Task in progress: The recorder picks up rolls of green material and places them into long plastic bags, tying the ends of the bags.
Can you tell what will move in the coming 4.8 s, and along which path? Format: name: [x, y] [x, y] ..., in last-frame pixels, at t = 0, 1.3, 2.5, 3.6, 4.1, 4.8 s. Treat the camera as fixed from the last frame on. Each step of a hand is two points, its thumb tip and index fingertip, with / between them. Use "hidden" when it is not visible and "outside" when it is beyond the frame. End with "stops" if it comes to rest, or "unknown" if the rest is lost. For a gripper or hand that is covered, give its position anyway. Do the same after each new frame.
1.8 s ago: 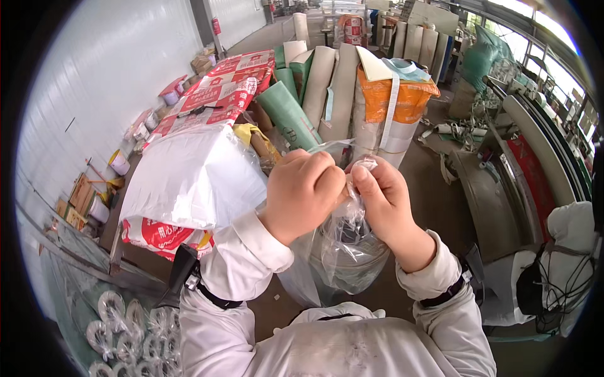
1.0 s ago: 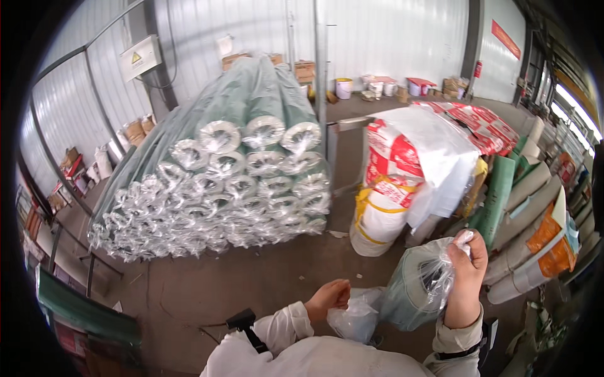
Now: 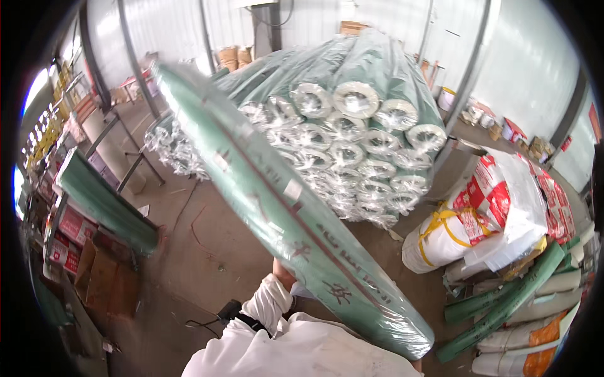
long clear plastic bag: [302, 288] [400, 291] [517, 282] [539, 304] [556, 278] [549, 271]
left hand: [294, 243]/[308, 237] [416, 250]/[422, 259] [523, 271]/[528, 270] [542, 299]/[541, 298] [556, 223]/[556, 227] [551, 261]/[552, 262]

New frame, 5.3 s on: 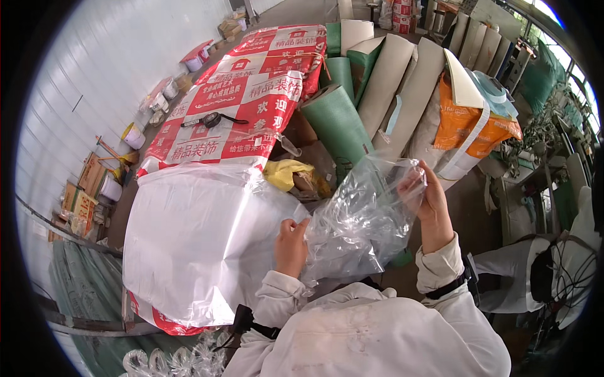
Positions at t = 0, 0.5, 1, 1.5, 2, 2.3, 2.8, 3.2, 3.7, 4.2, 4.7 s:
green material roll: [351, 151] [351, 151] [351, 151] [357, 180] [433, 253] [427, 343] [499, 370] [496, 356] [447, 297] [391, 286] [474, 269]
long clear plastic bag: [359, 221] [342, 190] [300, 230] [302, 282] [321, 290] [431, 324] [489, 338] [487, 342] [440, 274] [369, 280] [443, 241]
left hand: [323, 237]/[323, 228] [310, 189]/[317, 183] [258, 266]/[256, 261] [249, 299]/[251, 301] [282, 289]/[290, 284] [428, 334]/[421, 332] [489, 366]/[484, 361] outside/[452, 376] [388, 315]/[388, 314] [388, 348]/[382, 351] [500, 346]/[478, 365]
right hand: [421, 162]/[419, 171] [381, 147]/[383, 151] [326, 164]/[319, 164] [344, 145]/[341, 119] [433, 351]/[464, 334] outside [522, 330]/[520, 322] [488, 376]/[503, 372] [439, 339]/[443, 341] [410, 340]/[412, 333] [424, 339]/[423, 332]

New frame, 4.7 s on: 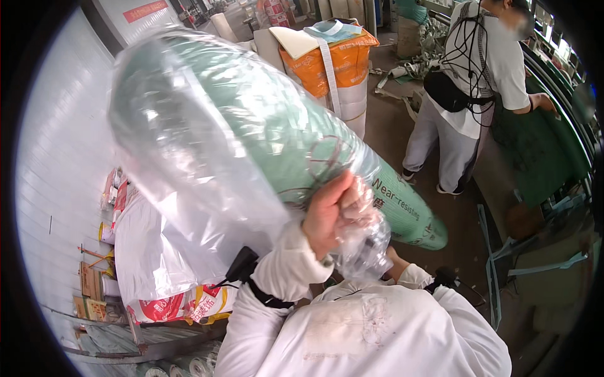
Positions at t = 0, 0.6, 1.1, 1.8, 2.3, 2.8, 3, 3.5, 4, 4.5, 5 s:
green material roll: [288, 141] [408, 202] [292, 194] [286, 226] stops
long clear plastic bag: [231, 137] [275, 262] [291, 253] [206, 211] [251, 162] [263, 256] [259, 226] [248, 265] [254, 246] [267, 249] [270, 209]
long clear plastic bag: hidden hidden hidden hidden [215, 283] [234, 304] [233, 292] [227, 311] [218, 305] [238, 273] [229, 265]
left hand: [342, 171]/[339, 207] [291, 213]/[291, 227] [202, 200]/[210, 205] [84, 216]/[90, 199] [145, 142]/[170, 110] [256, 195]/[243, 152] [244, 181]/[249, 154] [232, 213]/[225, 180] [195, 185]/[214, 174] [223, 178]/[213, 158] [229, 194]/[226, 177]
right hand: [359, 244]/[355, 239] [397, 202]/[389, 195] [354, 160]/[353, 157] [363, 119]/[344, 104] [327, 12]/[302, 12] [184, 229]/[171, 206] [186, 159]/[183, 150] [172, 210]/[165, 184] [232, 222]/[226, 196] [237, 224]/[238, 209] [266, 154]/[275, 150]

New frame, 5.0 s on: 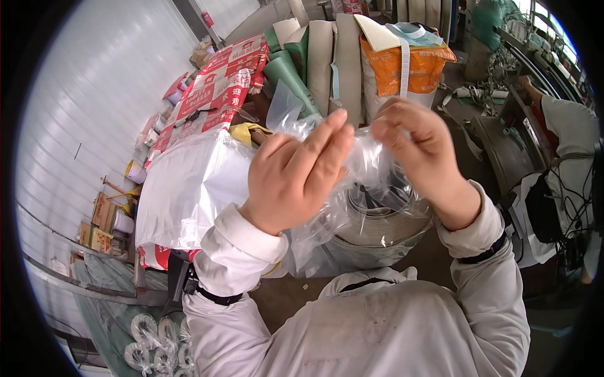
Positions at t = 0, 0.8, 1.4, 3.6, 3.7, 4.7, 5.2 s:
green material roll: [376, 226] [376, 226] [378, 255] hidden hidden hidden hidden
long clear plastic bag: [370, 184] [324, 209] [366, 239] hidden hidden hidden hidden
long clear plastic bag: [307, 231] [277, 293] [320, 276] outside outside [303, 361] [298, 254]
left hand: [327, 156]/[337, 137] [338, 234]/[338, 226] [340, 198]/[325, 202] outside outside [283, 352]/[287, 353] [257, 258]/[259, 258]
right hand: [383, 128]/[389, 127] [332, 252]/[336, 233] [331, 167]/[342, 171] unknown

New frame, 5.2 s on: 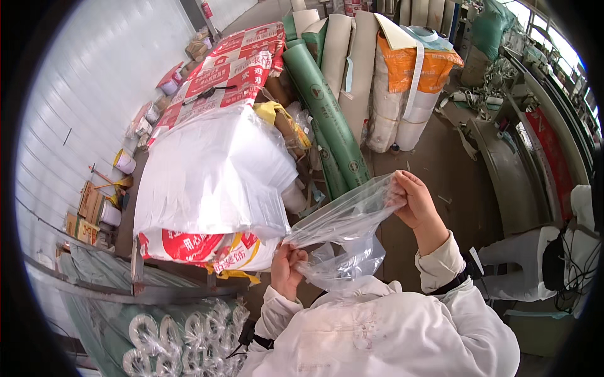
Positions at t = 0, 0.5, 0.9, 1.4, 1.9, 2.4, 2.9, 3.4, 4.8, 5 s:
green material roll: [327, 115] [327, 115] [323, 117] [334, 110] [409, 142] [473, 232] [437, 198] [397, 169] [476, 204] [495, 200]
long clear plastic bag: [342, 231] [298, 185] [293, 171] [290, 169] [336, 134] [481, 156] [439, 227] [383, 153] [359, 201] [397, 213]
left hand: [286, 241]/[288, 242] [267, 214]/[276, 214] [280, 194]/[292, 194] [282, 188]/[288, 190] [332, 121]/[337, 134] [470, 161]/[463, 176] [398, 217]/[383, 211] [365, 225]/[367, 219] [407, 173]/[402, 185] [422, 178]/[417, 191]
right hand: [398, 172]/[397, 180] [320, 95]/[322, 86] [288, 57]/[287, 46] [307, 59]/[305, 45] [422, 156]/[447, 135] [489, 169]/[493, 148] [473, 255]/[472, 253] [427, 227]/[424, 227] [474, 220]/[469, 216] [471, 214]/[465, 210]

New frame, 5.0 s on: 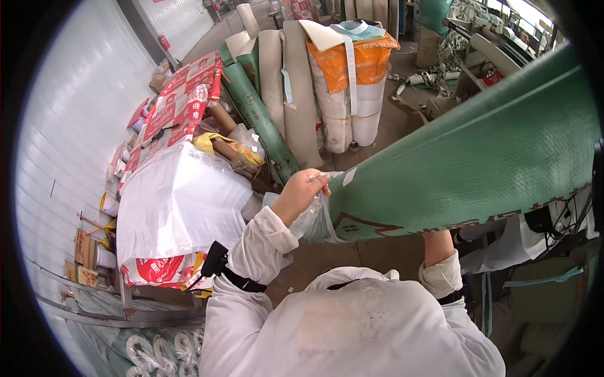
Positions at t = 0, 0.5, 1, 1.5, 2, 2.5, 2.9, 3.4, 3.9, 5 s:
green material roll: [439, 179] [384, 139] [320, 183] [320, 183] [320, 183] [320, 183] [320, 183] [320, 183] [320, 183] [297, 203]
long clear plastic bag: [307, 215] [325, 198] [309, 124] [317, 131] [329, 152] [325, 170] [308, 177] [311, 183] [321, 162] [287, 183]
left hand: [327, 177]/[326, 191] [278, 133]/[278, 151] [179, 119]/[182, 72] [248, 60]/[263, 51] [270, 61]/[292, 67] [291, 103]/[308, 111] [280, 117]/[287, 96] [287, 110]/[275, 108] [257, 159]/[257, 151] [293, 134]/[283, 128]
right hand: [428, 197]/[421, 195] [434, 140]/[431, 134] [458, 40]/[446, 36] [411, 3]/[405, 11] [315, 23]/[293, 40] [293, 81]/[278, 84] [294, 127]/[285, 105] [281, 143]/[285, 133] [378, 111]/[383, 118] [295, 129]/[299, 133]

